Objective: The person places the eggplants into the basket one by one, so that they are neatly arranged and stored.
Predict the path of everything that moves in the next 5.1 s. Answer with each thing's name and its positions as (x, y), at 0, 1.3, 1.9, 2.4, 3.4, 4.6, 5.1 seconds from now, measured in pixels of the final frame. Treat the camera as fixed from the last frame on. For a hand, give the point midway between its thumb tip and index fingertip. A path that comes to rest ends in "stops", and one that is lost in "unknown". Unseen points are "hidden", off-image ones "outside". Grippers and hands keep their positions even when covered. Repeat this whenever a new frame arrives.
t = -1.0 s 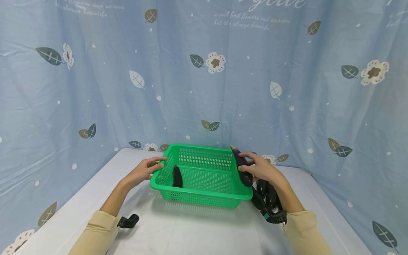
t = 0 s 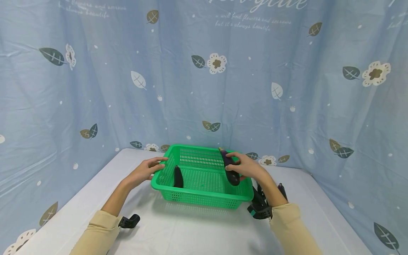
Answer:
dark purple eggplant with green stem: (230, 168) (215, 173) (209, 175) (203, 177) (192, 179) (188, 180) (188, 180)
right hand: (225, 162) (209, 167) (202, 171) (195, 173) (183, 175) (179, 178) (179, 180)

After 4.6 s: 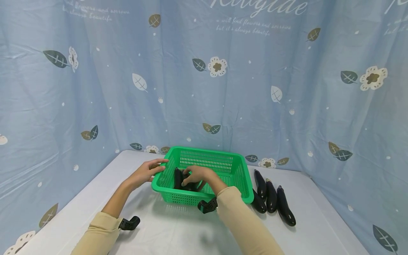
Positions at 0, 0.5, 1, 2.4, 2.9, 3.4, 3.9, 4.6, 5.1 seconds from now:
right hand: (180, 180) (180, 182) (181, 183) (185, 185) (186, 185) (191, 184) (196, 184) (205, 183) (219, 180)

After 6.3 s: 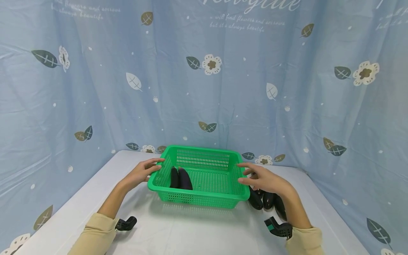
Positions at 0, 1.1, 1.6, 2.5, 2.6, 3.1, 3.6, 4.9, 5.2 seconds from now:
right hand: (238, 174) (258, 171) (264, 175) (272, 180) (273, 181) (275, 185) (276, 187) (276, 193) (276, 193)

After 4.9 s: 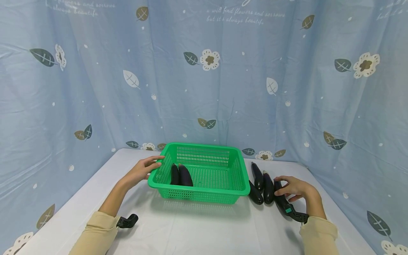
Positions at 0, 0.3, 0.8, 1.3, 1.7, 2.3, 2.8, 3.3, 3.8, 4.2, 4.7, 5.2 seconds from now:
long glossy dark eggplant: (281, 198) (281, 198) (282, 198) (282, 198) (282, 197) (284, 196) (285, 193) (285, 192) (284, 190) (283, 189) (281, 187) (278, 186)
right hand: (276, 188) (276, 189) (277, 189) (277, 189) (277, 189) (279, 187) (279, 182) (279, 180) (278, 179) (277, 177) (276, 176) (273, 176)

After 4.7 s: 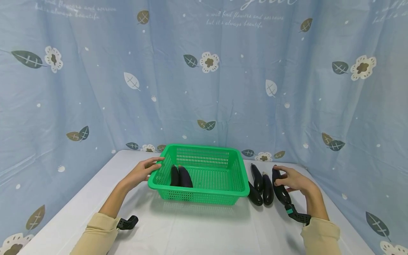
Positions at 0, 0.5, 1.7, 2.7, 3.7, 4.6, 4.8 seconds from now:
long glossy dark eggplant: (280, 188) (277, 187) (270, 186) (262, 185) (258, 183) (254, 181) (253, 180)
right hand: (275, 177) (272, 177) (263, 176) (256, 175) (251, 172) (248, 168) (247, 167)

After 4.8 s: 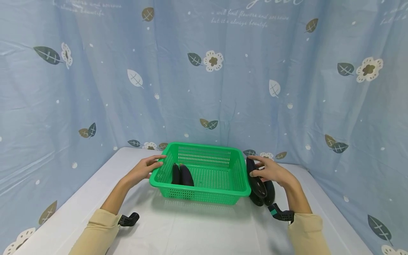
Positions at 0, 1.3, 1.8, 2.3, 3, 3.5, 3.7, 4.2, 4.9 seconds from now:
long glossy dark eggplant: (255, 178) (240, 172) (235, 171) (227, 169) (220, 168) (214, 168) (212, 169) (208, 171) (203, 174)
right hand: (249, 166) (235, 160) (230, 159) (221, 157) (214, 157) (207, 158) (205, 159) (200, 161) (196, 165)

